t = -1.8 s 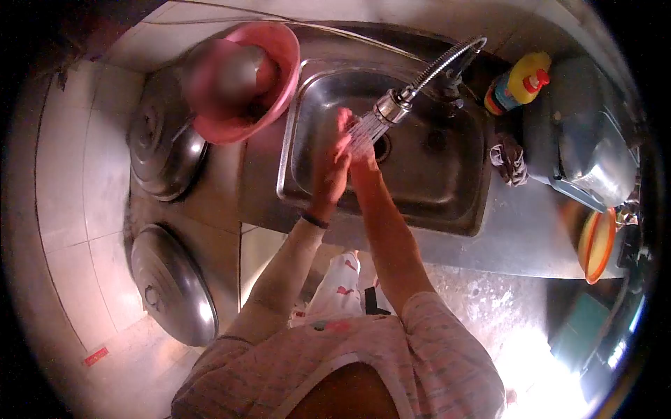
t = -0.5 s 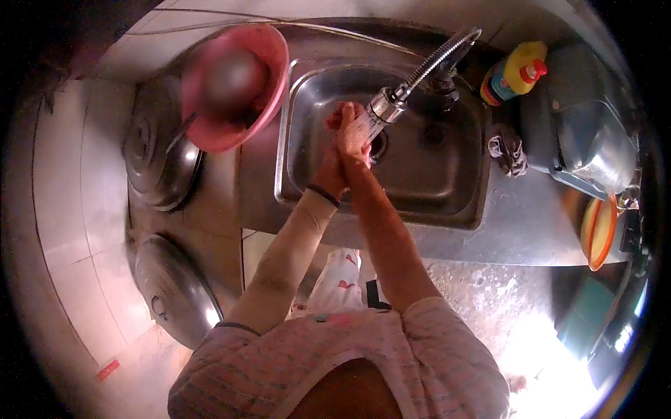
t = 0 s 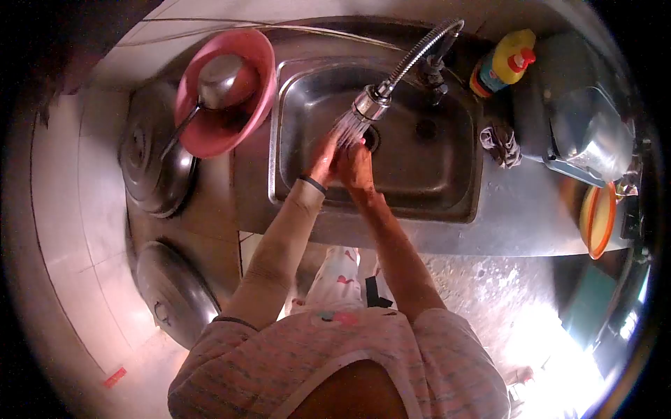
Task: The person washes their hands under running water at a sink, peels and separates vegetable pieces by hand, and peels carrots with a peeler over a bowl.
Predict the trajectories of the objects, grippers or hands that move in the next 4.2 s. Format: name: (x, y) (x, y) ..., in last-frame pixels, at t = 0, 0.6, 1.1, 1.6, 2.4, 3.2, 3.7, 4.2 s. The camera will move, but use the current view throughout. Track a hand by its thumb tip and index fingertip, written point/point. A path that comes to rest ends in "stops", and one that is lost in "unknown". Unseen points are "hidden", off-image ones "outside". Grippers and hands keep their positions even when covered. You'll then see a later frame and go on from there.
left hand: (341, 125)/(353, 123) (343, 128)/(341, 131) (345, 127)/(346, 135) (331, 122)/(344, 132) (350, 128)/(363, 121) (348, 155)/(348, 136) (540, 284)/(551, 275) (571, 304)/(580, 295)
right hand: (336, 149)/(341, 146) (348, 171)/(339, 146) (347, 179)/(337, 151) (349, 166)/(343, 140) (346, 112)/(341, 104) (452, 224)/(452, 214) (493, 359)/(492, 358) (473, 384)/(469, 382)

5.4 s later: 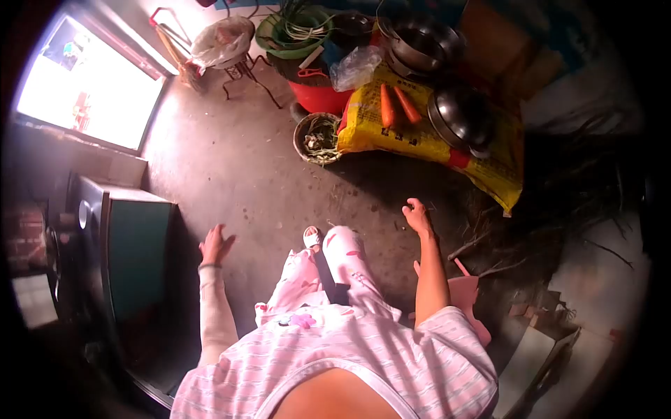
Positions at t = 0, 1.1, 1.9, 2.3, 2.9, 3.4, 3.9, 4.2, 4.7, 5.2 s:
slender orange carrot: (407, 105) (405, 115) (315, 150) (329, 149) stops
pink vegetable peeler: (311, 72) (309, 73) (305, 134) (313, 131) (306, 123) (310, 137) (313, 142) (311, 130) (315, 142) (308, 126)
left hand: (233, 238)/(222, 226) (306, 84)/(307, 80) (302, 150)/(311, 144) (313, 136)/(321, 130) (305, 123)/(311, 117) (312, 140)/(320, 136) (313, 147)/(320, 142) (311, 131)/(318, 127) (315, 146)/(323, 142) (309, 125)/(315, 121)
right hand: (403, 207)/(408, 199) (408, 123)/(412, 128) (324, 152)/(314, 156) (336, 145)/(329, 147) (334, 144)/(325, 147) (332, 145)/(325, 146) (333, 144)/(326, 145) (333, 145)/(327, 147) stops

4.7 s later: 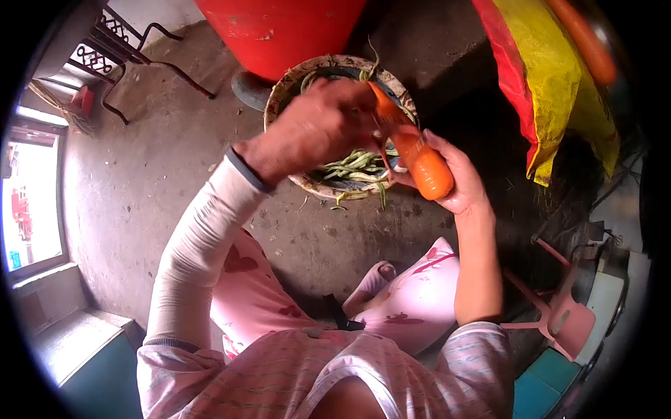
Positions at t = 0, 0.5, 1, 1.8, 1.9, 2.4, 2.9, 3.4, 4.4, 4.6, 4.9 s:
pink vegetable peeler: (388, 141) (312, 90) (380, 135) (368, 115) (345, 91) (401, 157) (310, 76) (367, 114) (317, 85) (378, 128) (381, 139)
left hand: (368, 151)/(395, 132) (307, 91)/(323, 70) (366, 143)/(400, 125) (360, 126)/(377, 106) (339, 99)/(353, 75) (385, 161)/(422, 145) (308, 79)/(316, 58) (362, 124)/(389, 104) (311, 87)/(327, 64) (362, 131)/(388, 114) (369, 140)/(398, 128)
right hand: (432, 128)/(404, 131) (436, 137)/(408, 143) (428, 139)/(402, 146) (425, 136)/(397, 140) (428, 138)/(399, 142) (428, 130)/(401, 136) (429, 134)/(401, 141) (426, 140)/(399, 143) (434, 136)/(404, 144) (432, 137)/(402, 143) (428, 141)/(402, 143)

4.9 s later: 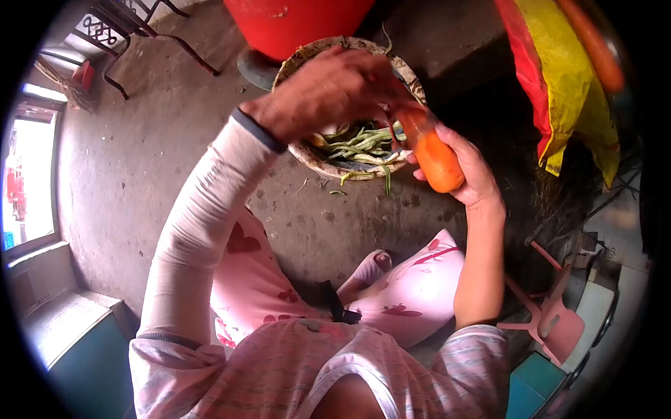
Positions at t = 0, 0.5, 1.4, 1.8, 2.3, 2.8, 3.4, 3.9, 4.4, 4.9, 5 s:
slender orange carrot: (429, 145) (428, 134) (427, 148) (422, 135) (423, 136) (428, 145) (424, 130) (422, 132) (423, 134) (425, 143) (425, 149)
pink vegetable peeler: (395, 117) (392, 104) (409, 136) (324, 57) (374, 81) (410, 133) (382, 84) (320, 58) (374, 86) (354, 81) (324, 71)
left hand: (382, 117)/(413, 108) (378, 105)/(411, 90) (396, 138)/(420, 125) (321, 58)/(337, 40) (364, 91)/(387, 77) (397, 136)/(428, 125) (370, 91)/(399, 67) (316, 55)/(333, 36) (361, 88)/(394, 74) (335, 80)/(373, 61) (313, 68)/(343, 49)
right hand: (441, 126)/(414, 127) (445, 120)/(416, 124) (442, 121)/(415, 123) (440, 122)/(411, 127) (440, 122)/(413, 124) (443, 116)/(416, 117) (445, 114)/(414, 120) (441, 118)/(411, 124) (445, 119)/(415, 126) (444, 150)/(419, 133) (446, 166)/(422, 139)

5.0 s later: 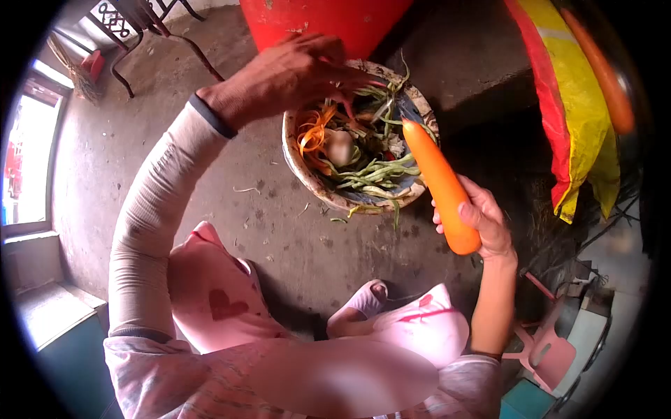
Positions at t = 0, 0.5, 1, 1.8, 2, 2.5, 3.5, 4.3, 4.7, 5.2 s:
slender orange carrot: (442, 189) (437, 209) (436, 230) (429, 216) (423, 214) (427, 220) (432, 224) (436, 236) (454, 225) (454, 224)
pink vegetable peeler: (348, 97) (351, 107) (364, 145) (365, 125) (381, 161) (384, 162) (370, 125) (361, 123) (370, 129) (368, 128)
left hand: (337, 93)/(371, 77) (339, 115)/(365, 95) (355, 152)/(388, 137) (353, 140)/(385, 119) (368, 172)/(408, 156) (370, 177)/(403, 155) (365, 137)/(394, 114) (353, 130)/(384, 112) (359, 143)/(385, 120) (356, 143)/(384, 120)
right hand: (464, 207)/(438, 177) (438, 245)/(434, 197) (434, 267)/(427, 218) (425, 249)/(434, 207) (421, 247)/(435, 206) (421, 246)/(436, 209) (436, 257)/(422, 218) (460, 252)/(409, 228) (472, 231)/(436, 215) (470, 226)/(440, 212)

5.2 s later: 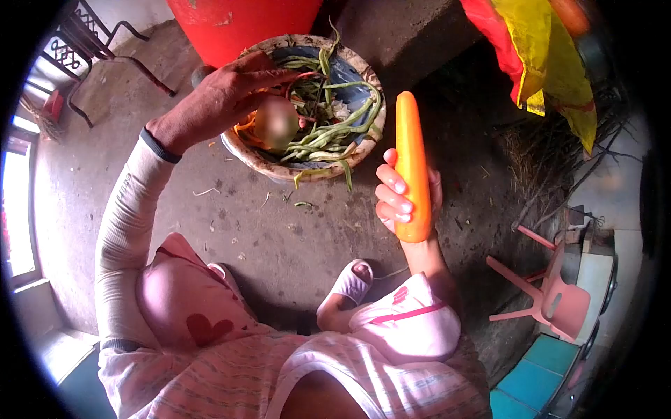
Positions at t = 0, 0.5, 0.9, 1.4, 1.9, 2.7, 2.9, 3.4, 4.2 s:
slender orange carrot: (412, 169) (426, 181) (579, 199) (596, 53) (569, 33) (595, 44) stops
pink vegetable peeler: (291, 87) (277, 66) hidden outside stops
folded white tissue paper: hidden hidden hidden hidden hidden outside outside (248, 29) outside
left hand: (276, 100)/(300, 71) (265, 85)/(291, 49) unknown
right hand: (430, 166)/(387, 154) (457, 188)/(409, 169) (603, 224)/(587, 170) (599, 44)/(594, 43) (573, 24)/(568, 26) outside outside outside outside

